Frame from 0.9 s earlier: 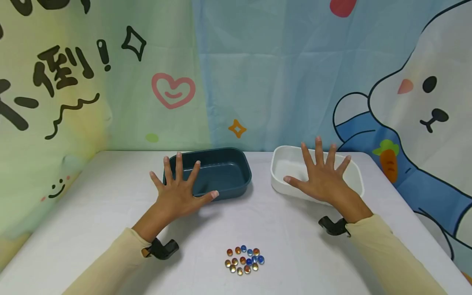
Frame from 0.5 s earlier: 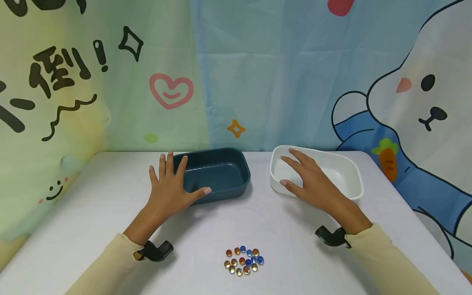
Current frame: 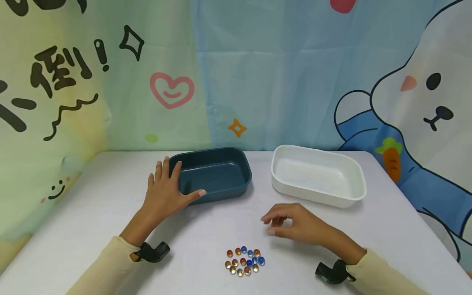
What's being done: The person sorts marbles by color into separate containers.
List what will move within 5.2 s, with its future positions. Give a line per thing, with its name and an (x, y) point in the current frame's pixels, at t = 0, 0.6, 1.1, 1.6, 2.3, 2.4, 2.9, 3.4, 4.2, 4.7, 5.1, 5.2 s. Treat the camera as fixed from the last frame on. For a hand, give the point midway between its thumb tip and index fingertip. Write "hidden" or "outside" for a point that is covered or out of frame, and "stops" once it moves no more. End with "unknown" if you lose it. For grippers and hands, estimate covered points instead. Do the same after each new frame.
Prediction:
left hand: (199, 176) (194, 178) (192, 180) stops
right hand: (270, 224) (270, 251) (267, 251) (267, 253) stops

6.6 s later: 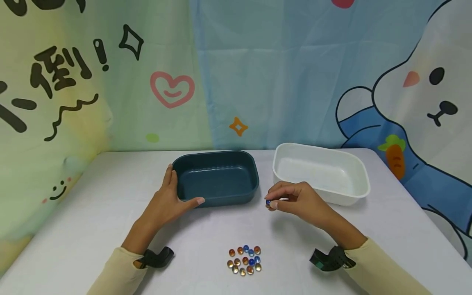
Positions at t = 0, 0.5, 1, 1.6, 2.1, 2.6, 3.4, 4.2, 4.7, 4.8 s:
blue glass marble: (268, 202) (255, 184) (252, 168) (242, 156) (235, 156) (233, 155) hidden (201, 175) stops
right hand: (273, 200) (264, 183) (258, 165) (246, 155) (240, 153) (238, 153) (239, 152) (239, 152) (240, 154) (242, 155)

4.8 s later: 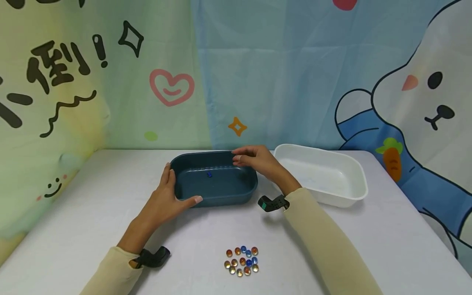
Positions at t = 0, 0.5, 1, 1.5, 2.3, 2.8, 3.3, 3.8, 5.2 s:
blue glass marble: (243, 249) (243, 249) (243, 249) (243, 249) (243, 249) (244, 248) (244, 247) (243, 245) (244, 212)
right hand: (241, 155) (239, 162) (238, 199) (241, 222) (242, 238) (243, 242) (244, 241) (246, 242) (250, 211)

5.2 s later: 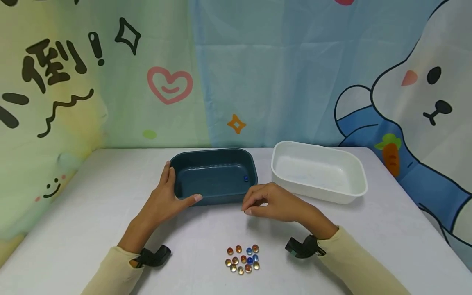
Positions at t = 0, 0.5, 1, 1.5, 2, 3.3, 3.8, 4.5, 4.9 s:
blue glass marble: (244, 211) (239, 180) (238, 157) (233, 154) (234, 153) (195, 186) stops
right hand: (250, 210) (244, 180) (242, 157) (238, 153) (238, 152) (238, 167) (234, 198) (246, 230) (249, 242)

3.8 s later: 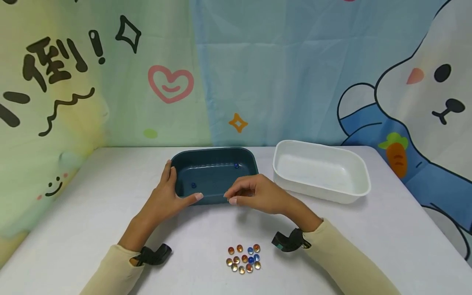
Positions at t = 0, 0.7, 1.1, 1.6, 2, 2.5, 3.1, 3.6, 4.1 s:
light blue glass marble: (250, 250) (250, 250) (250, 250) (249, 250) (248, 246) (246, 244) (246, 243) (245, 241) (243, 220)
right hand: (235, 198) (247, 230) (250, 242) (251, 245) (251, 245) (250, 244) (249, 242) (249, 240) (249, 219)

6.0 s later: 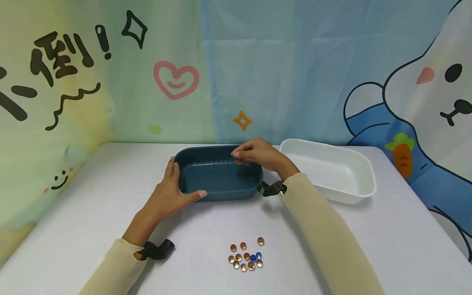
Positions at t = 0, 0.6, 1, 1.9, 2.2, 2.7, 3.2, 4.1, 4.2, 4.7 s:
light blue glass marble: (234, 155) (232, 155) (196, 174) stops
right hand: (239, 154) (238, 155) (236, 153) (238, 152) (239, 153) (235, 165) (236, 176) (241, 217) (244, 221) (255, 233)

